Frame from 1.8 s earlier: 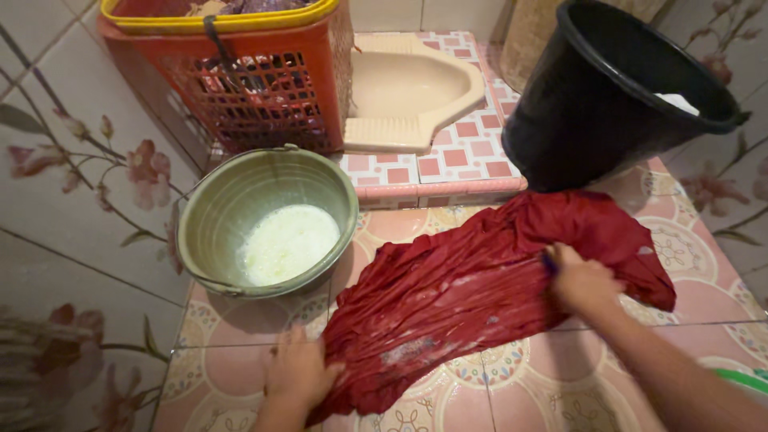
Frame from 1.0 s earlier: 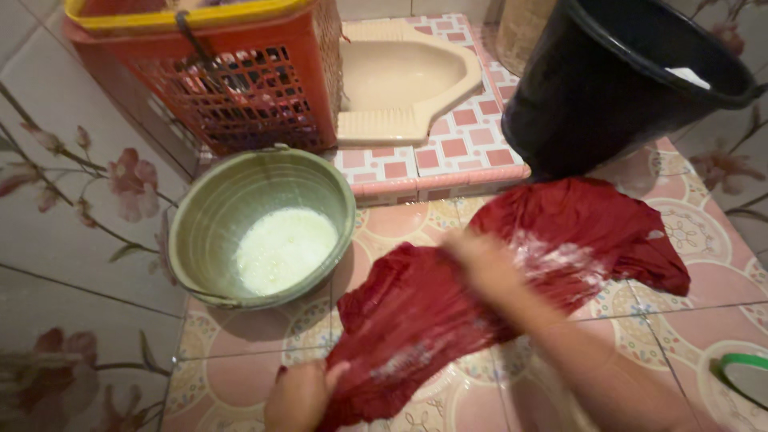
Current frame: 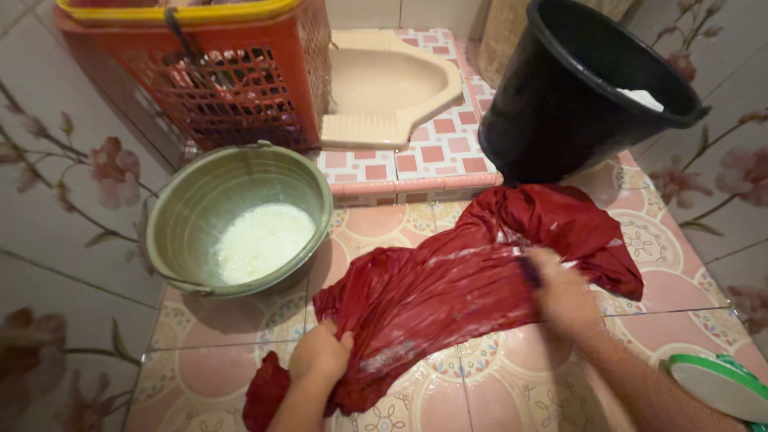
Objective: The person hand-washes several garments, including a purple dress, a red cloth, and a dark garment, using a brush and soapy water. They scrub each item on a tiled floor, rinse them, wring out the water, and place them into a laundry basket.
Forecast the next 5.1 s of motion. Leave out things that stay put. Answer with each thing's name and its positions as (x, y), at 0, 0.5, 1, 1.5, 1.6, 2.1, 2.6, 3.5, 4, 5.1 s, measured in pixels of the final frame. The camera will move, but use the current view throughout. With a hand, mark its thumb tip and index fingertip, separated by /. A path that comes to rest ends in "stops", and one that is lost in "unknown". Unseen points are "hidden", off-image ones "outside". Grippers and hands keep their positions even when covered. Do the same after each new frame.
red garment: (456, 286) (461, 301) (457, 299) (464, 300) (463, 302) (462, 298) (390, 232) (369, 278) (369, 278) (425, 258)
wooden scrub brush with blue bristles: (536, 268) (533, 266) (488, 245) (528, 267) (538, 266) (547, 240) outside (284, 186) (254, 252) (334, 296)
green plastic bucket: (240, 220) (240, 220) (240, 220) (240, 220) (240, 220) (240, 220) (240, 220) (234, 221) (243, 225) (255, 224)
left hand: (348, 336)/(334, 337) (277, 347)/(268, 349) (352, 375)/(337, 354) (286, 357)/(280, 341) (299, 341)/(299, 317) (356, 329)/(342, 332) (188, 307)/(190, 304) (264, 259)/(258, 263) (266, 279)/(261, 292) (329, 317)/(316, 290)
right hand: (527, 280)/(515, 255) (514, 278)/(507, 253) (474, 260)/(464, 252) (523, 284)/(517, 257) (550, 279)/(554, 245) (552, 249)/(551, 229) (645, 22)/(599, 23) (289, 203)/(298, 177) (266, 264)/(265, 260) (356, 289)/(345, 273)

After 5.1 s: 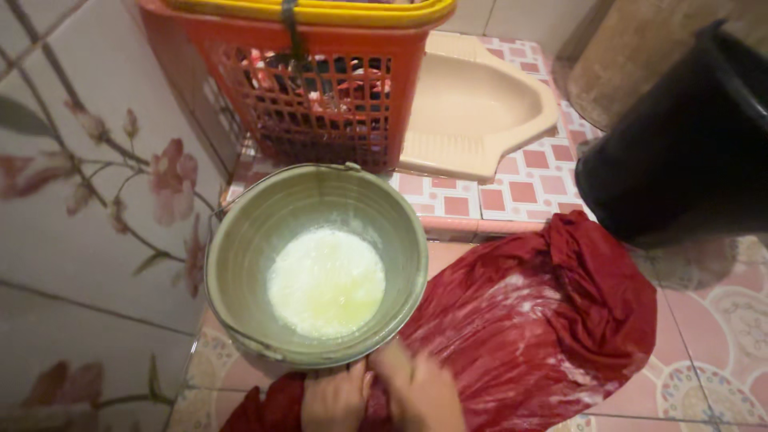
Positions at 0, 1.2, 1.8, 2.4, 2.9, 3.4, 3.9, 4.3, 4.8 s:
red garment: (516, 330) (488, 361) (454, 388) (507, 367) (507, 355) (533, 350) (515, 357) (534, 359) (510, 369)
wooden scrub brush with blue bristles: (391, 360) (600, 347) (582, 311) outside (525, 371) (483, 365) (581, 393) (472, 388) (532, 321)
left hand: (370, 373)/(356, 337) outside/(401, 419) outside/(336, 431) outside/(397, 387) (440, 378)/(429, 368) (441, 382)/(427, 375) (441, 380)/(424, 373) (445, 388)/(426, 378) (466, 380)/(449, 377)
right hand: (418, 354)/(405, 331) (597, 378)/(598, 352) (579, 344)/(586, 325) outside (548, 395)/(533, 374) (509, 370)/(494, 355) (587, 406)/(579, 394) (519, 375)/(511, 361) (535, 343)/(541, 310)

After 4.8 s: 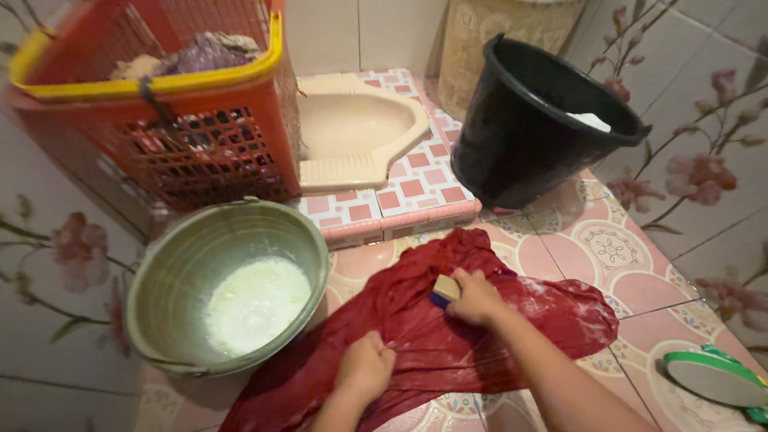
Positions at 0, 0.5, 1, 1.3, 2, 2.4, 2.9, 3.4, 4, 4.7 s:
red garment: (420, 330) (457, 325) (463, 284) (481, 195) (480, 337) (475, 288) (466, 287) (484, 307) (468, 322) (484, 316)
wooden scrub brush with blue bristles: (446, 290) (557, 211) (706, 24) outside (495, 218) (241, 274) (217, 283) (412, 352) (534, 275) (443, 360)
left hand: (390, 351)/(378, 352) (369, 341)/(372, 328) (304, 284)/(322, 277) (282, 113)/(304, 93) (369, 357)/(363, 345) (361, 347)/(351, 332) (382, 373)/(366, 326) (346, 356)/(353, 331) (345, 361)/(340, 333) (353, 363)/(346, 334)
right hand: (450, 308)/(453, 280) (587, 245)/(582, 217) (691, 14)/(699, 16) outside (490, 245)/(502, 214) (257, 283)/(266, 257) (226, 282)/(217, 285) (430, 352)/(416, 338) (507, 287)/(498, 270) (467, 338)/(464, 318)

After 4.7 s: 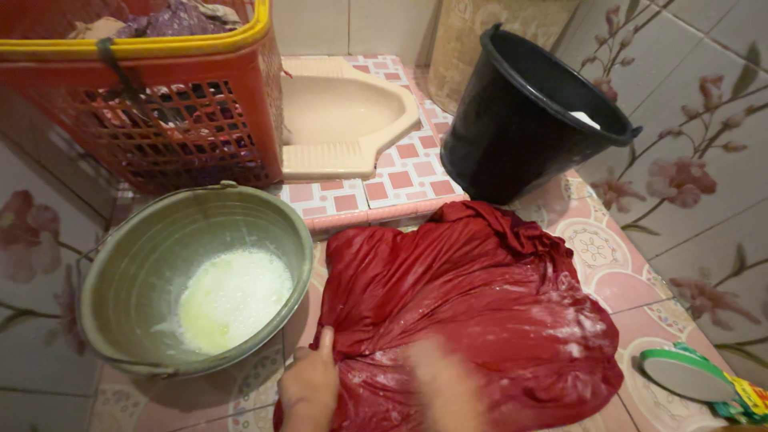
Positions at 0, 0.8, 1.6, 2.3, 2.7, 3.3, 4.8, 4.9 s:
red garment: (468, 312) (463, 315) (449, 325) (482, 321) (495, 332) (498, 327) (470, 336) (466, 332)
wooden scrub brush with blue bristles: (426, 358) (562, 264) (454, 293) (593, 226) (415, 339) (418, 308) (575, 301) (560, 288)
left hand: (333, 362)/(326, 331) (384, 331)/(368, 312) (361, 329)/(348, 313) (374, 313)/(350, 332) (382, 358)/(369, 344) (367, 365)/(354, 357) (374, 358)/(353, 358) (375, 357)/(355, 355)
right hand: (451, 335)/(448, 315) (539, 269)/(540, 257) (465, 307)/(454, 309) (579, 246)/(576, 231) (426, 322)/(423, 305) (434, 316)/(419, 304) (551, 309)/(554, 312) (543, 304)/(541, 294)

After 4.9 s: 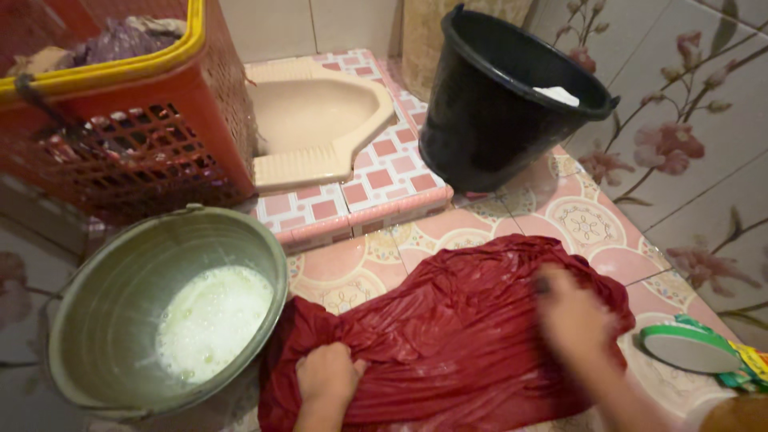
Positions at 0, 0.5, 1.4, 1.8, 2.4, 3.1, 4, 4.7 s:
red garment: (456, 336) (456, 345) (479, 322) (527, 190) (471, 288) (457, 298) (460, 319) (470, 315)
wooden scrub brush with blue bristles: (548, 282) (562, 276) (596, 196) outside (390, 335) (555, 283) (506, 266) (368, 346)
left hand: (366, 369)/(346, 369) (369, 370)/(349, 373) (353, 262)/(341, 259) (305, 177)/(285, 143) (375, 380)/(355, 360) (365, 385)/(344, 370) (315, 378)/(299, 375) (309, 384)/(292, 385)
right hand: (533, 300)/(531, 289) (561, 291)/(568, 261) (594, 189)/(581, 184) (732, 84)/(700, 84) (402, 327)/(388, 313) (547, 295)/(545, 271) (489, 272)/(486, 257) (431, 312)/(418, 291)

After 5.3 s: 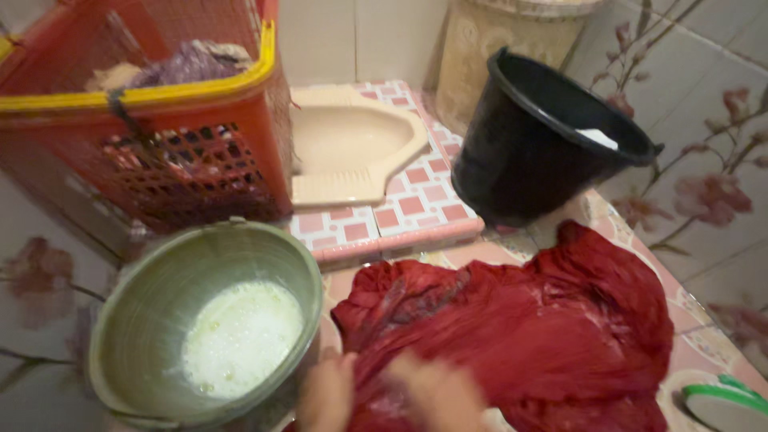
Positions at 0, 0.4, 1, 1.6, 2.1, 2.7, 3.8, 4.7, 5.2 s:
red garment: (510, 336) (520, 346) (522, 350) (497, 364) (510, 356) (495, 376) (520, 359) outside (511, 280)
wooden scrub brush with blue bristles: (406, 370) (379, 322) (432, 372) (576, 340) (582, 301) (547, 305) (674, 390) outside outside
left hand: (351, 361)/(332, 361) (373, 395)/(354, 374) (392, 416)/(368, 371) outside/(343, 407) (394, 385)/(397, 343) (336, 425)/(331, 382) (403, 372)/(409, 360) (441, 329)/(486, 294) (465, 216)/(527, 177)
right hand: (446, 365)/(435, 350) (399, 331)/(390, 315) (450, 376)/(436, 358) (561, 354)/(553, 330) (561, 314)/(553, 293) (539, 324)/(537, 299) (560, 375)/(590, 324) outside outside/(640, 306)

